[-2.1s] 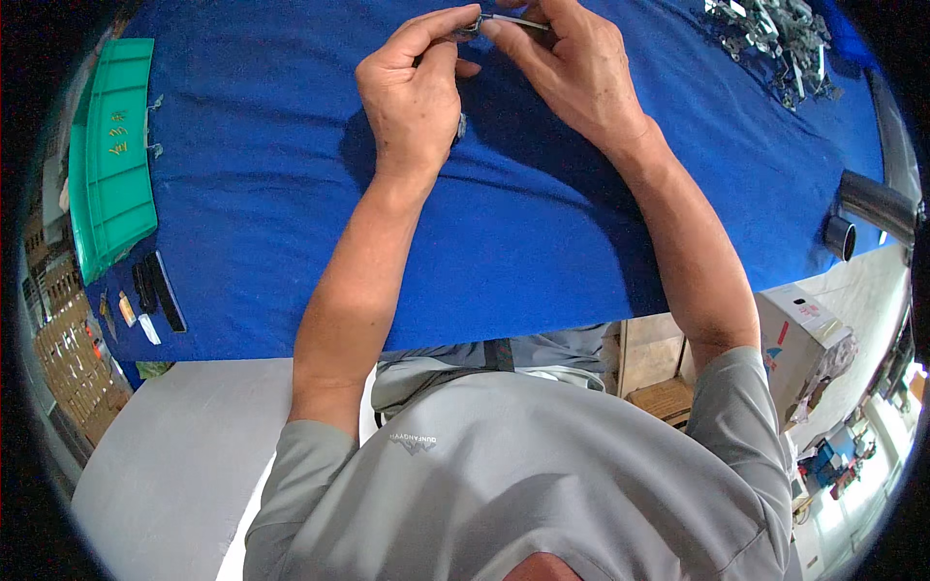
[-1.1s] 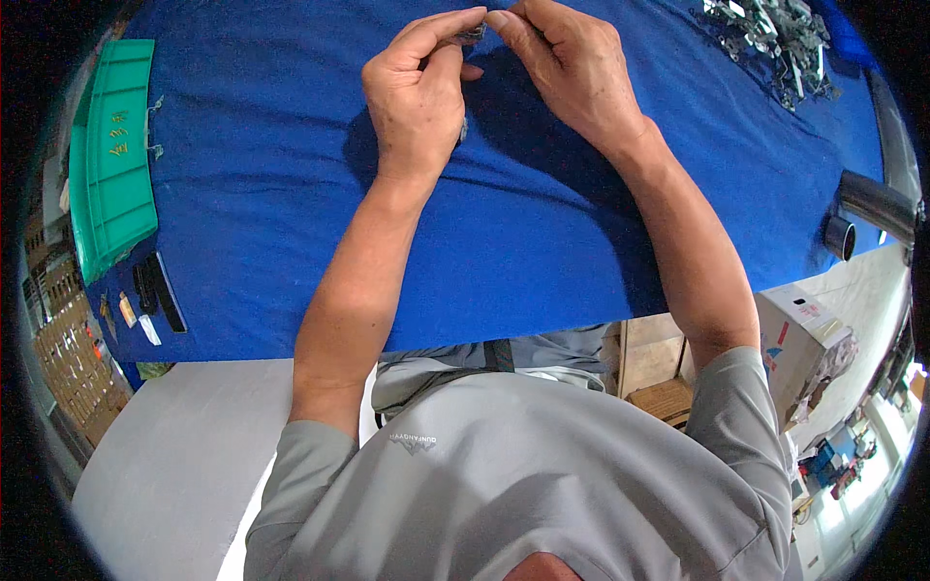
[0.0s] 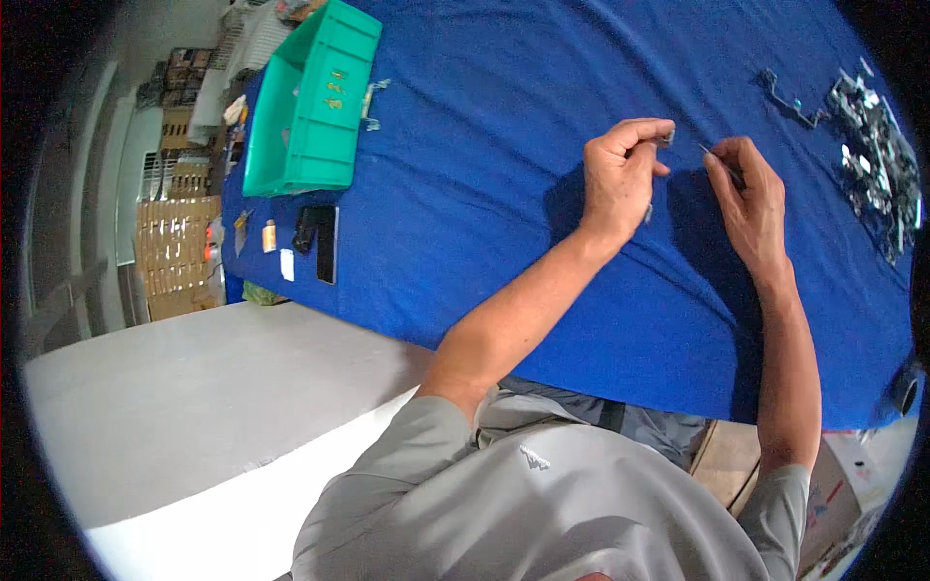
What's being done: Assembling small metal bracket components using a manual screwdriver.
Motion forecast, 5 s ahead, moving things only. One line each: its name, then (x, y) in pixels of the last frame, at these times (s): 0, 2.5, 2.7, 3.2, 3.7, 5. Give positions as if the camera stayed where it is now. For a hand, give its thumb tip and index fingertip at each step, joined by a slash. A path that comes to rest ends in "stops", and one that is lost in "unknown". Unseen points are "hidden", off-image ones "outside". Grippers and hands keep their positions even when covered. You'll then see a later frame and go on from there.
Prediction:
small thin screwdriver: (722, 163) (674, 135) (669, 137) (679, 141) (679, 154) (717, 152)
small metal bracket with green screw: (788, 107) (788, 107) (788, 107) (788, 107) (788, 107) (648, 113)
left hand: (653, 139)/(670, 124) (348, 78)/(294, 67) (395, 68)/(354, 50) (397, 22)/(378, 6) (795, 38)/(801, 22) (641, 96)/(649, 83)
right hand: (712, 157)/(720, 157) (681, 148)/(685, 142) (679, 146)/(683, 143) (682, 151)/(691, 148) (678, 157)/(688, 154) (707, 151)/(714, 150)

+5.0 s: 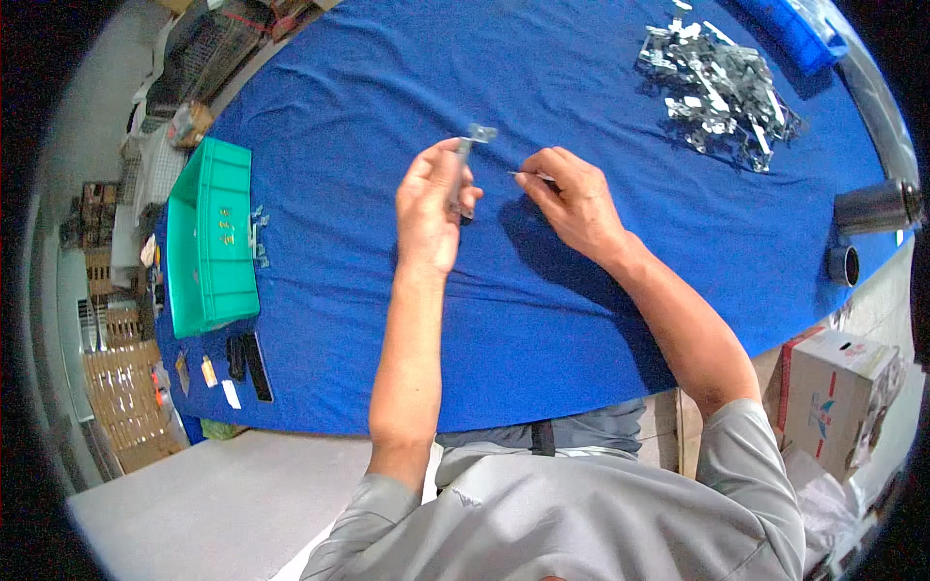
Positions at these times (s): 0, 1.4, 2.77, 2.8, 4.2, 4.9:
small thin screwdriver: (535, 176) (533, 186) (512, 189) stops
small metal bracket with green screw: (462, 171) (511, 220) (478, 224) (479, 223) (483, 228) (487, 229)
left hand: (451, 161)/(459, 143) (511, 190)/(513, 167) (482, 195)/(478, 175) (483, 195)/(479, 176) (483, 201)/(485, 181) (485, 202)/(490, 182)

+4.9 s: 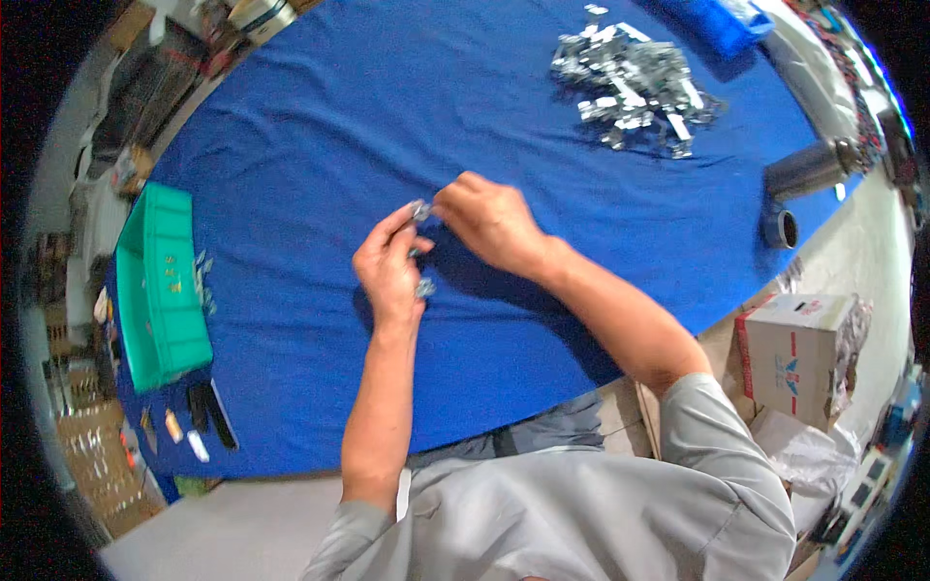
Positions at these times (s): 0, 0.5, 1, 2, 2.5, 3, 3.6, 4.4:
small thin screwdriver: (442, 208) (457, 198) hidden hidden hidden hidden (461, 198) (456, 198)

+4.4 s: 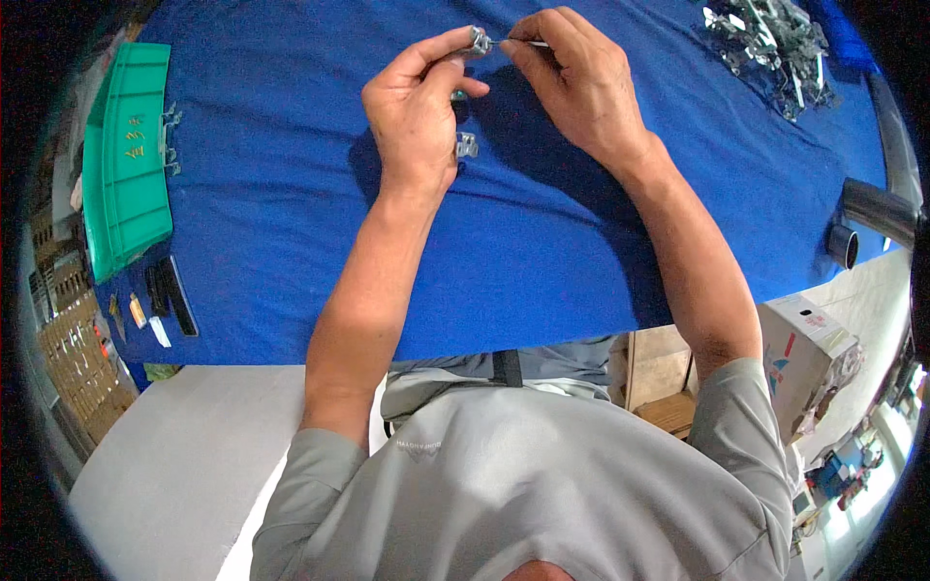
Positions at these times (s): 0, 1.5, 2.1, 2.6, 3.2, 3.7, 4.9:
small thin screwdriver: (530, 44) (496, 56) (493, 60) (504, 56) (505, 51) (511, 53) (520, 40)
left hand: (463, 57)/(469, 31) (446, 71)/(461, 47) (442, 75)/(457, 53) (445, 73)/(456, 50) (444, 68)/(456, 45) (452, 70)/(463, 43) (466, 60)/(478, 32)
right hand: (513, 43)/(525, 32) (494, 57)/(513, 60) (490, 59)/(517, 67) (495, 57)/(519, 62) (496, 54)/(514, 56) (501, 55)/(522, 58) (518, 45)/(542, 46)

